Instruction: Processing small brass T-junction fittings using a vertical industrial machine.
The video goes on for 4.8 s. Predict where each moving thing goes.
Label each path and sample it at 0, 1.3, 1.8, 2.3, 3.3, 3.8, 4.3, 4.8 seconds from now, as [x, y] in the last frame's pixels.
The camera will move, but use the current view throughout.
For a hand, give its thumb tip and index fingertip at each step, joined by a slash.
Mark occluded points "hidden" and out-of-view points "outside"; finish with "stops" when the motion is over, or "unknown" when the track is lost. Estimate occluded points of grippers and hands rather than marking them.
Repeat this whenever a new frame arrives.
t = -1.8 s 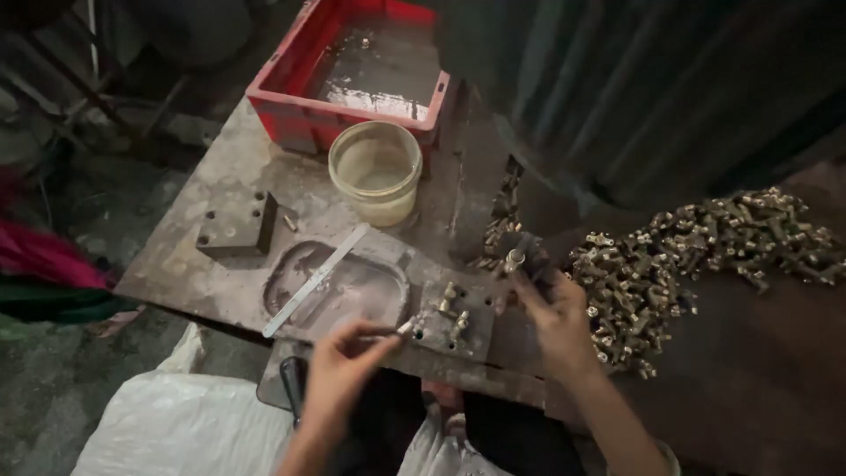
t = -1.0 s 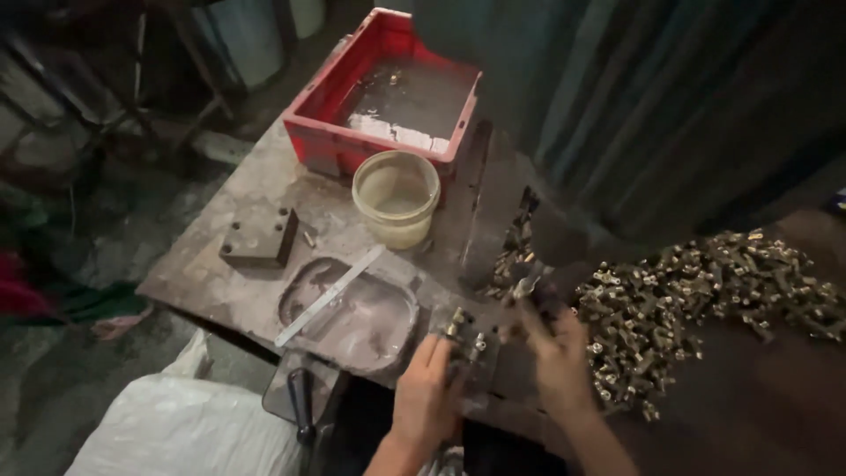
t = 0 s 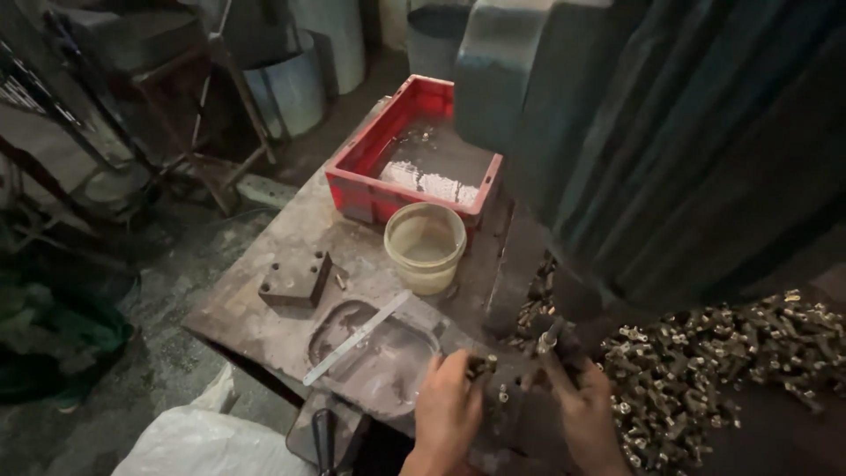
dark gripping rag: [566, 346] [568, 365] [603, 386] [642, 408] hidden hidden hidden [507, 399]
brass T-fitting: [502, 398] [502, 398] [502, 398] [502, 398] [502, 398] [502, 398] [514, 385] [526, 372]
left hand: [473, 384]/[472, 368] [539, 393]/[557, 365] [477, 434]/[479, 427] [461, 417]/[458, 392] [347, 423]/[320, 416] [348, 427]/[320, 415] [408, 419]/[399, 413] [471, 434]/[459, 426]
right hand: [547, 373]/[537, 345] [559, 389]/[554, 365] unknown

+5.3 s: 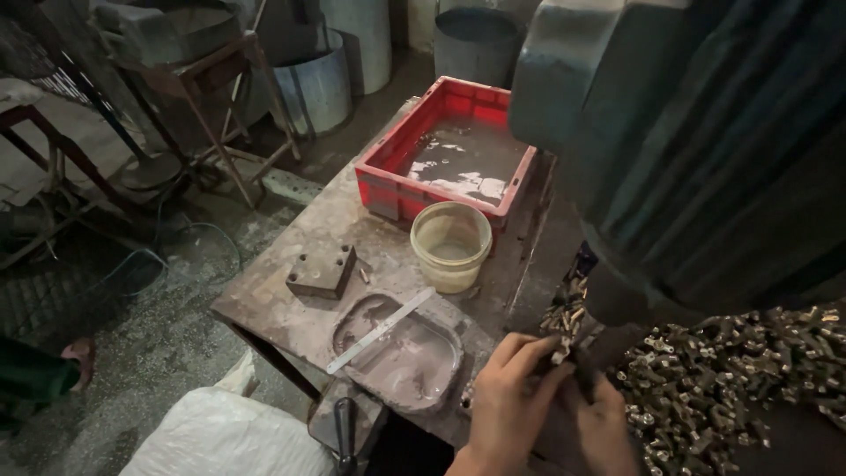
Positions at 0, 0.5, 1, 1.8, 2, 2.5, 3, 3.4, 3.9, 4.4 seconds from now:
dark gripping rag: [580, 370] [591, 376] [600, 363] [593, 354] [594, 362] [594, 366] [606, 368] [603, 356] [596, 361] [600, 351]
brass T-fitting: [560, 353] [575, 350] [588, 334] [570, 338] [569, 345] [566, 346] [568, 346] [563, 336] stops
brass T-fitting: hidden hidden hidden hidden hidden hidden hidden hidden outside [589, 455]
left hand: [565, 368]/[556, 343] [576, 367]/[576, 339] [582, 358]/[585, 329] [617, 426]/[620, 397] [630, 420]/[618, 390] [615, 419]/[599, 398] [604, 436]/[614, 437] outside outside [572, 468]/[581, 446]
right hand: [561, 381]/[558, 362] [574, 377]/[571, 359] [583, 364]/[579, 353] [577, 381]/[574, 355] [568, 379]/[571, 353] [579, 370]/[577, 362] [589, 377]/[584, 359] [584, 365]/[575, 352] [580, 366]/[571, 351] [589, 364]/[575, 349]

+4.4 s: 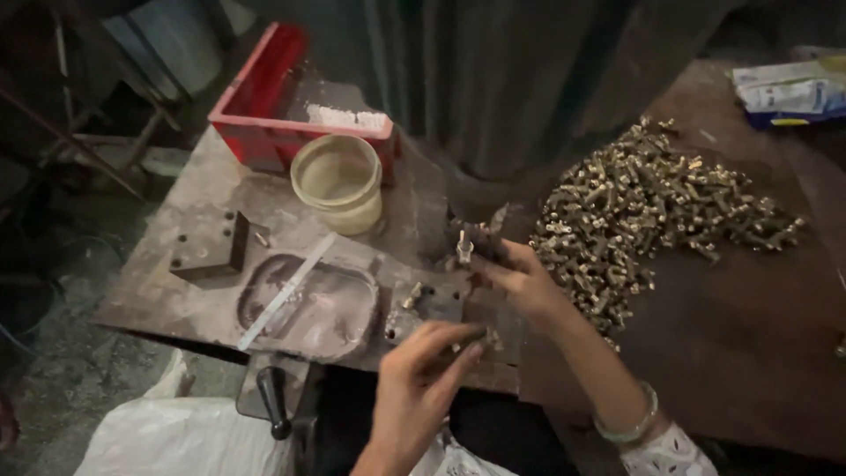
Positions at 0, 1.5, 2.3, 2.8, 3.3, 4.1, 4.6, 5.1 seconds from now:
dark gripping rag: [485, 246] [480, 255] [480, 245] [477, 248] [479, 251] [475, 266] [443, 305] [479, 276]
brass T-fitting: [464, 247] [462, 250] [465, 242] [459, 243] [463, 249] [455, 265] hidden hidden
brass T-fitting: [481, 340] [419, 309] [419, 309] [419, 309] [419, 309] [419, 309] [437, 285] [455, 261]
brass stem tool: [412, 295] [412, 295] [412, 295] [410, 305] [408, 316] [416, 282] [409, 294] [409, 294]
small brass pin: hidden [347, 334] [411, 327] hidden hidden hidden hidden hidden
left hand: [473, 357]/[479, 335] [339, 345]/[340, 338] [408, 348]/[404, 335] [402, 306]/[398, 291] [410, 327]/[396, 305] [402, 308]/[410, 274] [335, 242]/[324, 208] [454, 273]/[445, 248]
right hand: [477, 261]/[464, 252] [463, 265]/[457, 257] [469, 260]/[458, 254] [468, 263]/[464, 253] [470, 267]/[465, 267] [464, 294]/[456, 285] [466, 330]/[456, 324] [467, 284]/[461, 268]

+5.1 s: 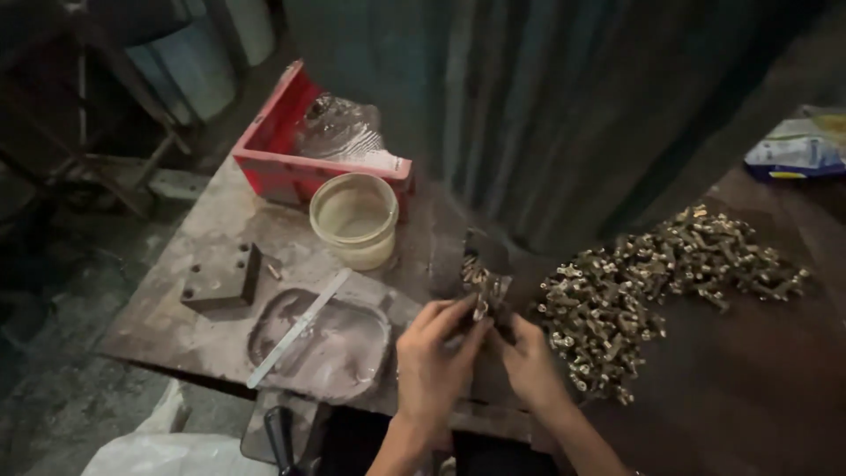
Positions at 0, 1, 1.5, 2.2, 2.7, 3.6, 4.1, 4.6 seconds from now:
dark gripping rag: [501, 317] [513, 291] [514, 282] [504, 290] [504, 294] [499, 294] [502, 289] [507, 290]
brass T-fitting: [481, 305] [489, 289] [492, 283] [485, 289] [485, 291] [481, 293] [482, 284] [488, 283]
brass T-fitting: hidden [544, 402] [479, 360] [455, 352] stops
brass stem tool: [425, 331] [425, 331] [425, 331] [425, 331] [425, 331] hidden hidden [425, 350]
left hand: [483, 322]/[475, 295] [530, 387]/[525, 366] [470, 406]/[491, 363] [508, 397]/[505, 384] [357, 379]/[358, 374] [449, 373]/[445, 348] [433, 343]/[422, 324] [436, 365]/[426, 343]
right hand: [489, 326]/[482, 308] [498, 308]/[495, 295] [505, 299]/[493, 288] [487, 306]/[481, 295] [486, 308]/[479, 310] [482, 309]/[474, 303] [484, 300]/[475, 290] [491, 303]/[482, 289]

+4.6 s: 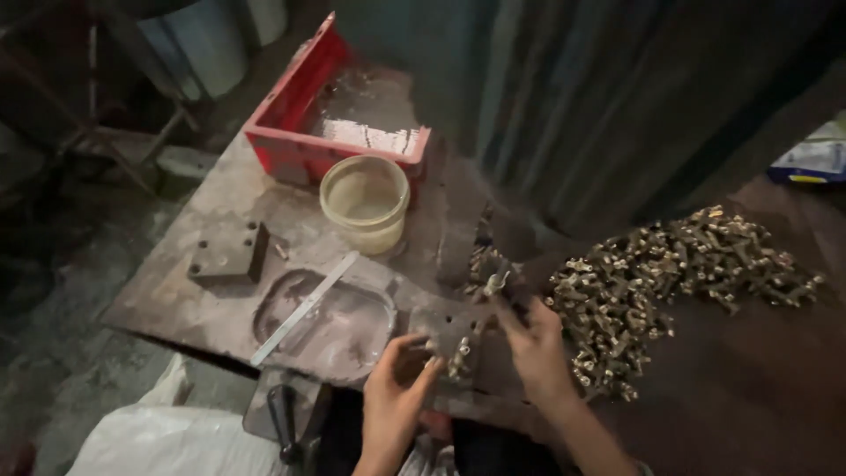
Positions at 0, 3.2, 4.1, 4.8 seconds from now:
dark gripping rag: [514, 291] [461, 339] [511, 314] [517, 296]
brass T-fitting: [460, 356] hidden [491, 298] [499, 287]
brass stem tool: [427, 348] [435, 326] stops
left hand: [439, 363]/[429, 340] [402, 378]/[396, 354] [493, 310]/[470, 279] [557, 347]/[552, 348]
right hand: [497, 303]/[489, 289] [476, 387]/[468, 380] [494, 316]/[488, 303] [497, 308]/[491, 302]

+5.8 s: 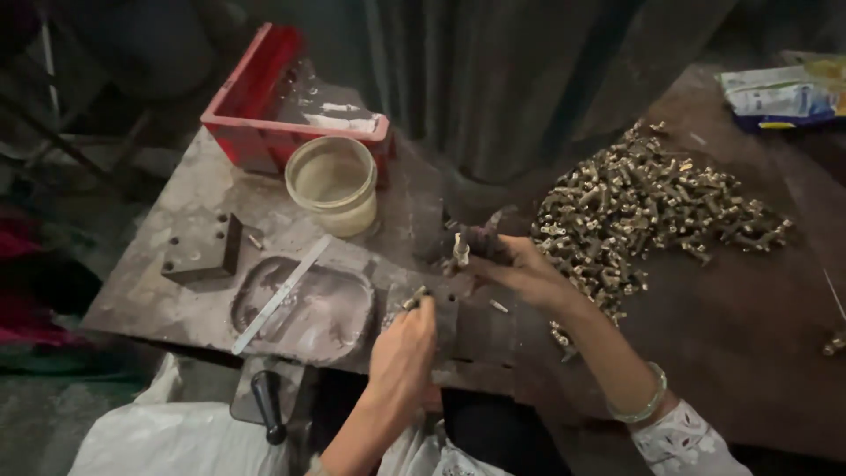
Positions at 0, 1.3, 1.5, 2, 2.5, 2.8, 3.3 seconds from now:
dark gripping rag: [482, 245] [472, 265] [463, 261] [465, 261] [465, 262] [469, 256] [473, 258]
brass stem tool: [415, 299] [415, 299] [415, 299] [415, 299] [409, 306] [405, 311] [399, 319]
small brass pin: [498, 305] [338, 334] [380, 342] hidden hidden hidden hidden
left hand: [423, 366]/[427, 315] [335, 345]/[341, 335] [383, 362]/[377, 350] [411, 345]/[397, 323] [400, 328]/[398, 308] [398, 319]/[399, 294] [404, 331]/[394, 309]
right hand: [467, 264]/[453, 256] [454, 281]/[448, 270] [450, 276]/[445, 268] [451, 275]/[442, 269] [456, 279]/[446, 273] [457, 266]/[451, 261] [464, 272]/[463, 253]

